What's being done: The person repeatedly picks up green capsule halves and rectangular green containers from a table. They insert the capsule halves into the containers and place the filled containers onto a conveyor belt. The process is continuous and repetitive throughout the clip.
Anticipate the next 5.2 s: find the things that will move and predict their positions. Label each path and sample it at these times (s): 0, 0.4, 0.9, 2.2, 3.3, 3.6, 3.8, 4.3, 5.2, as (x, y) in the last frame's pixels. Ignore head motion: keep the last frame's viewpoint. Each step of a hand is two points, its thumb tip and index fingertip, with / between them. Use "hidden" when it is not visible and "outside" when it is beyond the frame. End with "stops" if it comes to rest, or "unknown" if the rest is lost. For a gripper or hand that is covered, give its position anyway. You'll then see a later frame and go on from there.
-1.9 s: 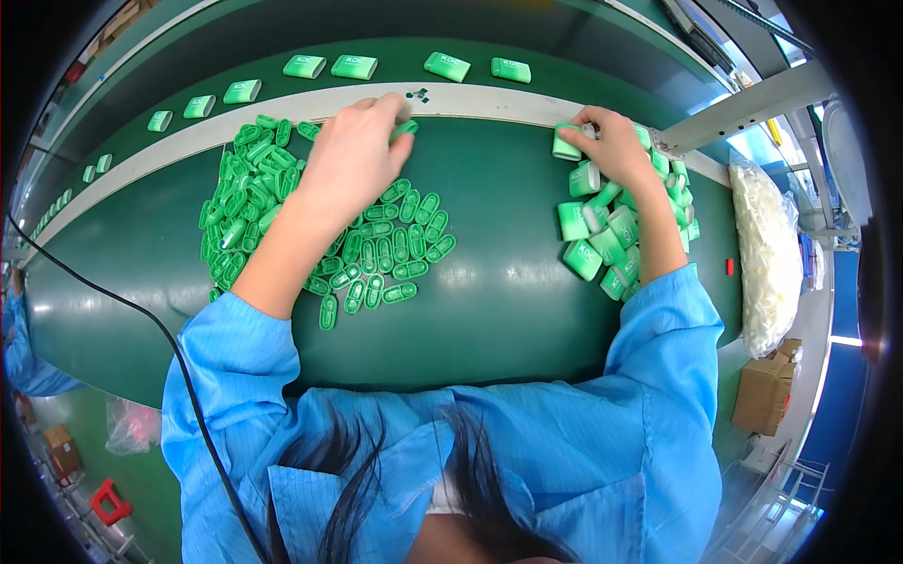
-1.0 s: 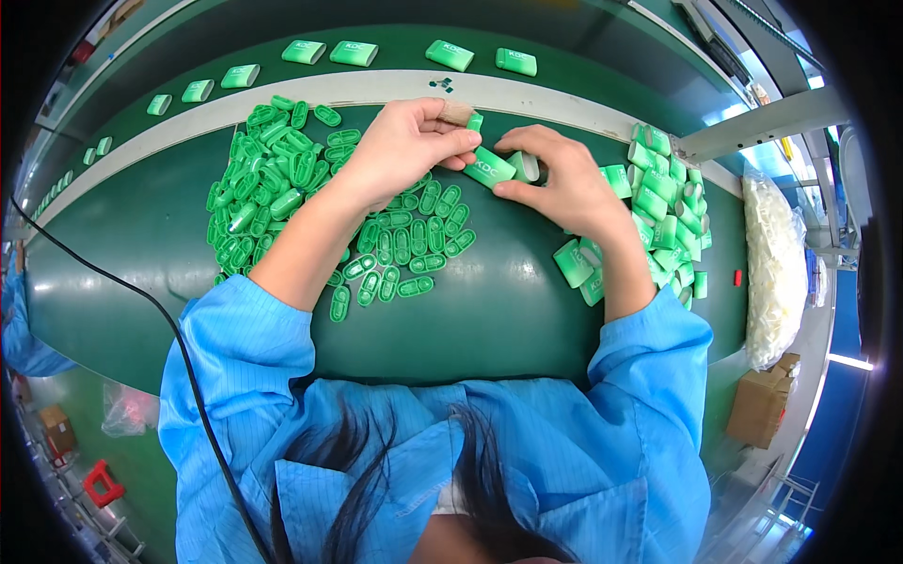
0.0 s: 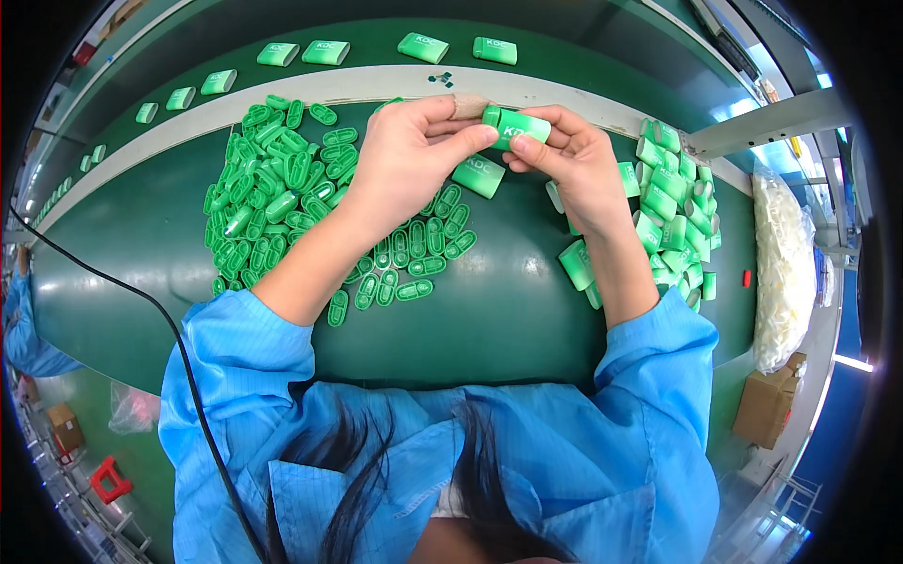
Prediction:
green rectangular container: (523, 131) (528, 128) (515, 124) (475, 51) stops
green rectangular container: (478, 175) (478, 175) (478, 175) (512, 140) (502, 135) (515, 82) (548, 66) (499, 62) (499, 62)
green rectangular container: hidden hidden hidden hidden hidden (568, 189) (568, 189) (562, 179) (530, 137)
green rectangular container: hidden hidden hidden hidden hidden (581, 215) (581, 215) (566, 195) hidden
green oval capsule half: (394, 102) (394, 102) (394, 102) (394, 102) (394, 102) (393, 104) (393, 105) (495, 156) (498, 123)
left hand: (488, 135)/(487, 109) (495, 139)/(496, 106) (485, 146)/(480, 96) (486, 132)/(490, 117) (479, 152)/(483, 108) (451, 113)/(439, 56) (390, 115)/(380, 90) (494, 169)/(491, 146) (502, 139)/(498, 111)
right hand: (515, 140)/(513, 119) (520, 144)/(521, 117) (504, 133)/(513, 113) (510, 148)/(507, 129) (508, 150)/(519, 128) (525, 91)/(528, 78) (555, 66)/(560, 60) (569, 201)/(572, 171) (525, 148)/(521, 121)

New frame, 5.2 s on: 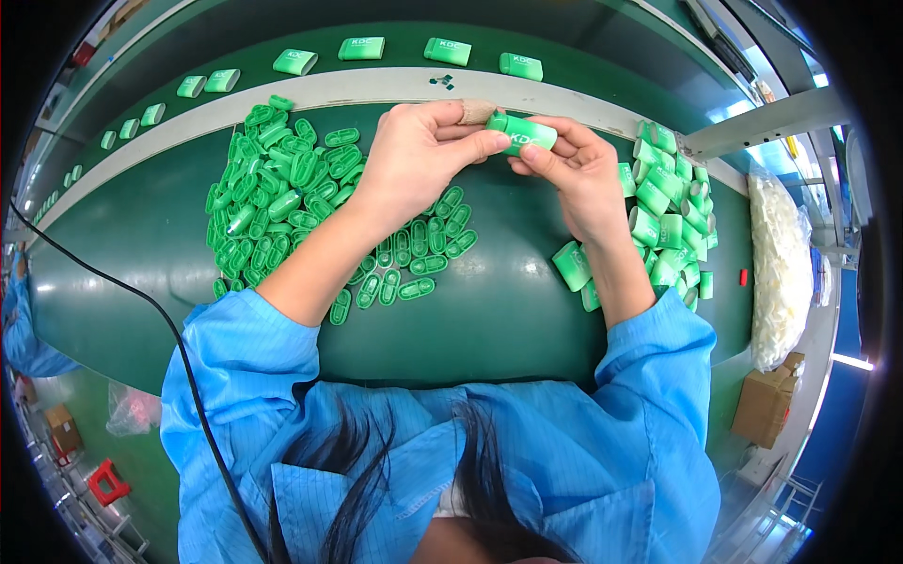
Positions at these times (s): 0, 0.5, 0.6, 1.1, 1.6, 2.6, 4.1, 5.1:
green rectangular container: (529, 137) (525, 135) (527, 139) (530, 137) (523, 141) (546, 60) (494, 60) (494, 60)
green rectangular container: hidden hidden hidden hidden hidden (558, 153) (522, 135) (555, 70)
green oval capsule half: (389, 148) (389, 148) (389, 148) (389, 148) (389, 148) (408, 140) (491, 128) hidden
left hand: (502, 139)/(498, 111) (495, 147)/(490, 117) (495, 145)/(490, 116) (496, 148)/(500, 120) (482, 157)/(494, 117) (401, 147)/(408, 125) (494, 147)/(497, 111) (433, 210)/(465, 202)
right hand: (524, 147)/(520, 121) (523, 146)/(521, 123) (527, 147)/(521, 126) (525, 149)/(525, 124) (524, 150)/(521, 128) (561, 74)/(577, 60) (523, 147)/(523, 121) (571, 282)/(561, 230)

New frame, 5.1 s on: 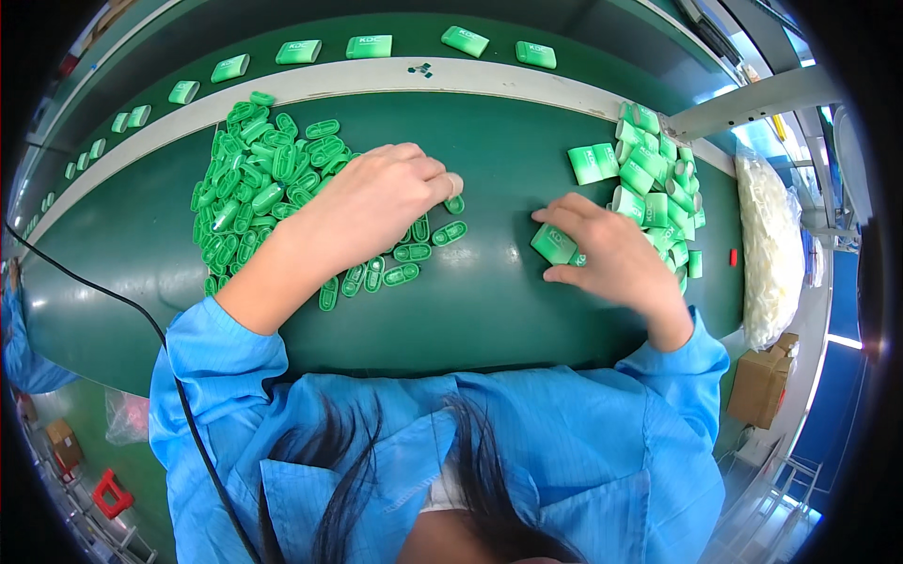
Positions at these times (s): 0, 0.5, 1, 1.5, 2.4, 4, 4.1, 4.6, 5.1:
green rectangular container: (553, 244) (516, 130) (497, 129) (501, 126) (499, 125) (539, 53) stops
green rectangular container: (562, 208) (562, 208) (562, 208) (562, 208) hidden (522, 124) (509, 129) stops
green oval capsule half: (453, 202) (454, 119) (465, 108) (474, 113) (476, 119) hidden hidden hidden hidden
green oval capsule half: hidden (455, 183) (455, 183) (455, 183) hidden (467, 139) (465, 134) (476, 112) (480, 121)
left hand: (415, 194)/(447, 185) (452, 123)/(470, 109) (467, 121)/(469, 101) (471, 128)/(471, 102) (468, 139)/(477, 102) (454, 153)/(459, 125) (463, 150)/(461, 126) (476, 122)/(471, 111) (479, 136)/(479, 109)
right hand: (557, 263)/(545, 211) (492, 147)/(508, 123) (489, 141)/(489, 124) (491, 137)/(487, 125) (487, 138)/(498, 112) (502, 142)/(508, 111) (494, 147)/(496, 117) (493, 140)/(487, 125) (498, 145)/(501, 117)

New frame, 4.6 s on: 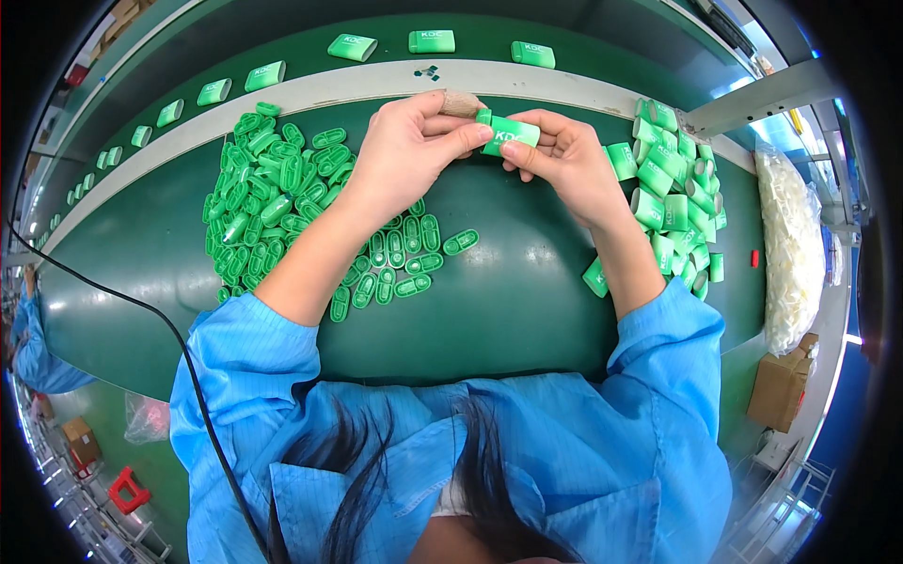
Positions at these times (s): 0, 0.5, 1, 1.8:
green rectangular container: (512, 137) (521, 134) (524, 134) (550, 50)
left hand: (485, 128)/(481, 116) (489, 142)/(489, 114) (490, 142)/(490, 112) (453, 314)/(496, 246)
right hand: (504, 146)/(498, 130) (510, 151)/(512, 121) (514, 150)/(513, 121) (565, 57)/(583, 35)

